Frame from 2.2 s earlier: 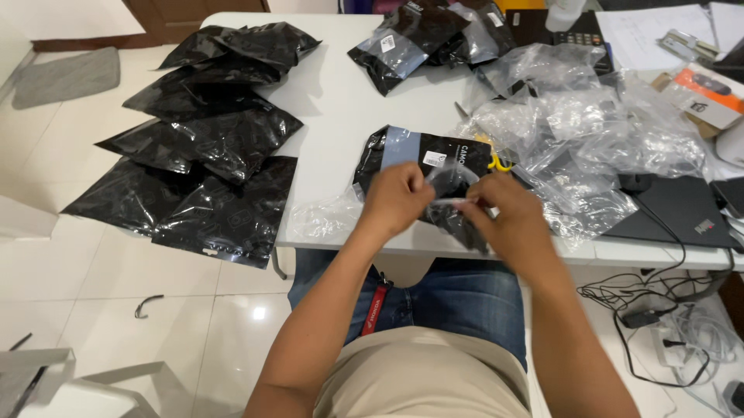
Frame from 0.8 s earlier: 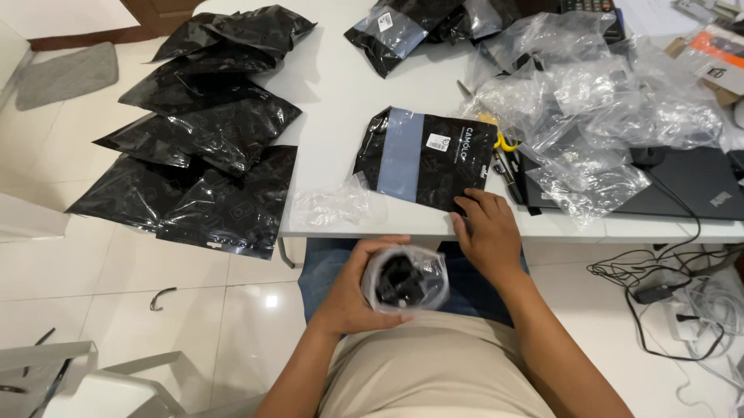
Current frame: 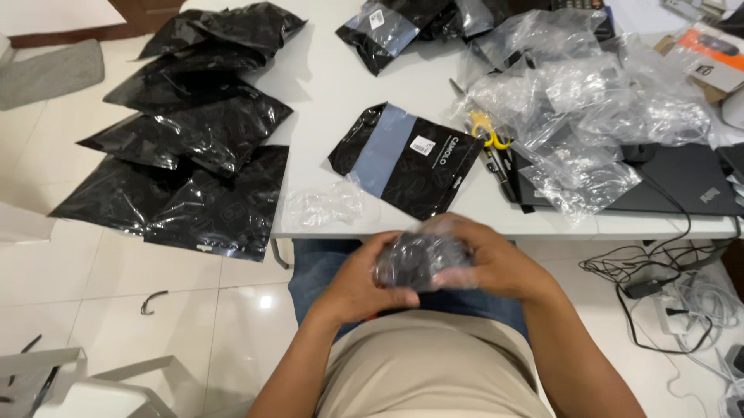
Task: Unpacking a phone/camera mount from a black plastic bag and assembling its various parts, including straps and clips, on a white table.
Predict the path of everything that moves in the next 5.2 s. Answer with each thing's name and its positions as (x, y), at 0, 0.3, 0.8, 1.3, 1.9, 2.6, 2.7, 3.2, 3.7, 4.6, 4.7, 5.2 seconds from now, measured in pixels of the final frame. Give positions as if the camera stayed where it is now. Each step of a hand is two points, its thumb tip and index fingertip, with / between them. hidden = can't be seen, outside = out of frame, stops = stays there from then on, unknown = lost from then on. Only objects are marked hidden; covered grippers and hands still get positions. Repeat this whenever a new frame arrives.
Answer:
black pouch with blue-gray stripe and label: (406, 160) (406, 160) (406, 160) (405, 160) (410, 167) (444, 144) (441, 141) (471, 157) (421, 156) stops
black camera mount with straps: (421, 262) (470, 200) (500, 193) (513, 185) (539, 204) (507, 181) (491, 183) (455, 136) hidden hidden hidden hidden
clear plastic wrapping bag: (423, 260) (379, 212) (314, 156) (320, 128) stops
clear plastic zip bag: (330, 207) (330, 207) (330, 207) (330, 207) (330, 207) (330, 207) (330, 207) (330, 207) (330, 207) (346, 217) (357, 214) (399, 222)
left hand: (422, 313)/(410, 248) (346, 220)/(358, 229) (291, 148)/(262, 134) (427, 196)/(420, 178) (436, 215)/(433, 206) (451, 203)/(461, 161) (449, 198)/(468, 158) (505, 240)/(509, 246) (413, 195)/(414, 188) (372, 240)/(364, 206) (389, 248)/(379, 199) (415, 242)/(400, 195)
right hand: (434, 288)/(426, 249) (501, 209)/(504, 184) (536, 192)/(497, 175) (570, 190)/(493, 177) (579, 215)/(542, 195) (484, 210)/(538, 196) (475, 207)/(508, 191) (465, 176)/(467, 178) (472, 235)/(475, 215) (433, 239)/(432, 217) (421, 229)/(415, 204) (409, 213)/(407, 194)

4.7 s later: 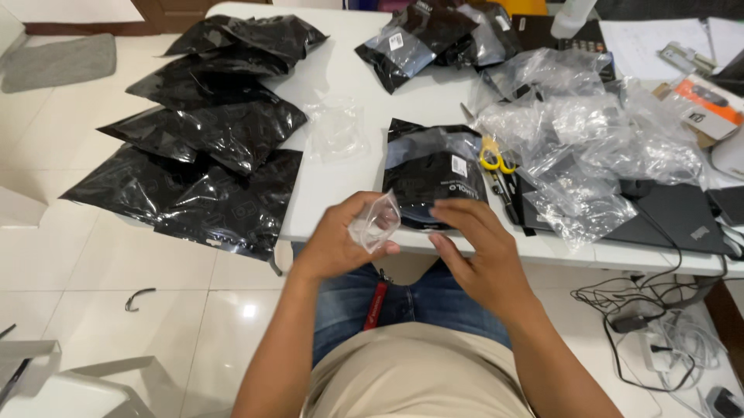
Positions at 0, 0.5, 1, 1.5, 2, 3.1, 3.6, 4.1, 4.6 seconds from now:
clear plastic zip bag: (374, 223) (413, 234) (399, 244) (412, 246) (414, 245) (429, 250) (439, 248) (435, 249) (434, 244)
left hand: (402, 258)/(395, 210) (428, 254)/(414, 209) (402, 265)/(388, 239) (424, 226)/(423, 230) (416, 225)/(414, 227) (447, 228)/(449, 225) (437, 223)/(440, 217) (440, 221)/(435, 232) (428, 234)/(438, 224)
right hand: (435, 241)/(432, 217) (423, 226)/(422, 207) (429, 232)/(424, 228) (426, 235)/(421, 234) (439, 239)/(433, 247) (446, 236)/(445, 230) (450, 230)/(448, 223) (450, 230)/(446, 227) (449, 228)/(449, 222)

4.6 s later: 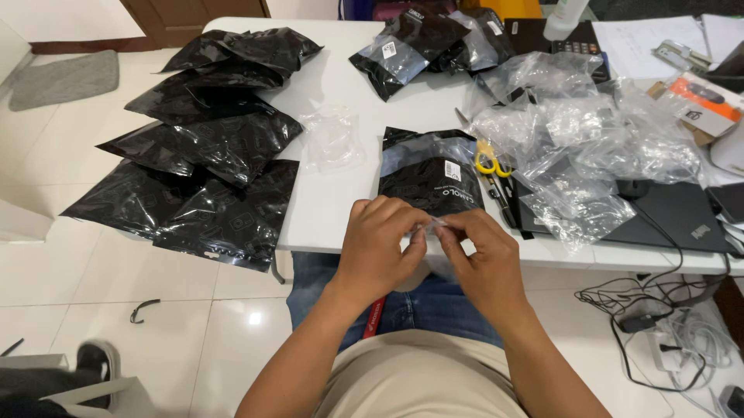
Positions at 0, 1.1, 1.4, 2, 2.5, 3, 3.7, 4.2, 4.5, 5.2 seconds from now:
clear plastic wrapping bag: (334, 139) (334, 139) (334, 139) (334, 139) (332, 135) (351, 160) (434, 227) (441, 233) (451, 260) (438, 250)
clear plastic zip bag: (428, 250) (431, 255) (431, 258) (430, 262) (481, 228) (512, 207) (457, 224) (448, 239) (451, 264) (439, 255)
left hand: (421, 240)/(430, 230) (438, 238)/(439, 236) (442, 238)/(445, 235) (426, 251)/(431, 250) (345, 140)/(308, 150) (339, 189)/(325, 150) (407, 248)/(418, 203) (449, 269)/(433, 211) (457, 285)/(458, 238) (428, 243)/(416, 204)
right hand: (442, 233)/(441, 227) (449, 242)/(447, 231) (454, 235)/(450, 236) (462, 244)/(460, 254) (519, 216)/(525, 222) (526, 226)/(542, 199) (479, 238)/(482, 227) (469, 251)/(457, 244) (443, 289)/(431, 252) (472, 252)/(481, 205)

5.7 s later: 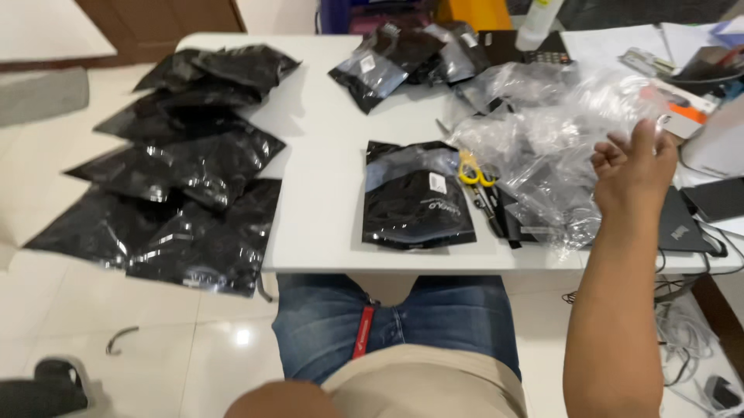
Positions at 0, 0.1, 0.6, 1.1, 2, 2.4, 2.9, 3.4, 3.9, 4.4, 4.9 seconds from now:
black pouch with blue-gray stripe and label: (416, 195) (416, 195) (416, 195) (415, 188) (398, 216) (410, 240) (450, 311) (437, 295) (420, 284) (408, 283) (410, 277)
left hand: (442, 366)/(413, 337) (417, 383)/(383, 361) outside (440, 274)/(450, 234) (372, 286)/(386, 269) (408, 277)/(417, 278) (439, 278)/(440, 275) (431, 277)/(416, 285) (415, 270)/(404, 270) (389, 275)/(384, 266) (396, 259)/(395, 258)
right hand: (648, 126)/(646, 136) (630, 126)/(634, 137) (471, 208)/(482, 192) (458, 227)/(461, 192) (448, 262)/(446, 247) (425, 297)/(413, 272) (464, 272)/(452, 272) (446, 276)/(452, 278) (432, 282)/(438, 272) (427, 267)/(439, 276) (436, 259)/(445, 263)

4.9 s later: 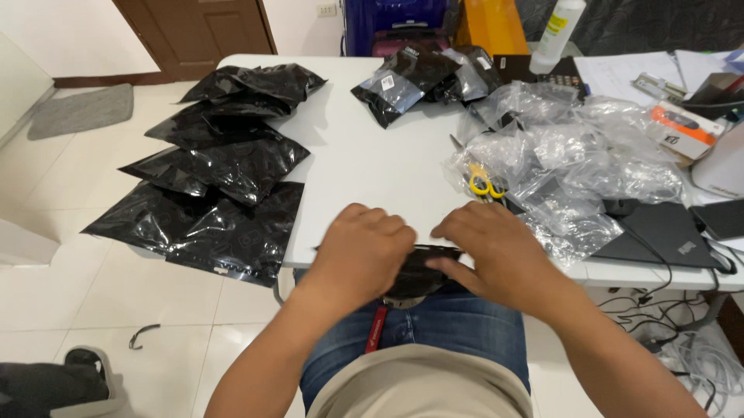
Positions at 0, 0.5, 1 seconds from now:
black pouch with blue-gray stripe and label: (416, 272) (454, 336) (459, 341)
left hand: (403, 253)/(403, 253) (435, 322)/(425, 328) (404, 347)/(369, 322)
right hand: (439, 254)/(447, 258) (471, 330)/(496, 336) (556, 323)/(569, 331)

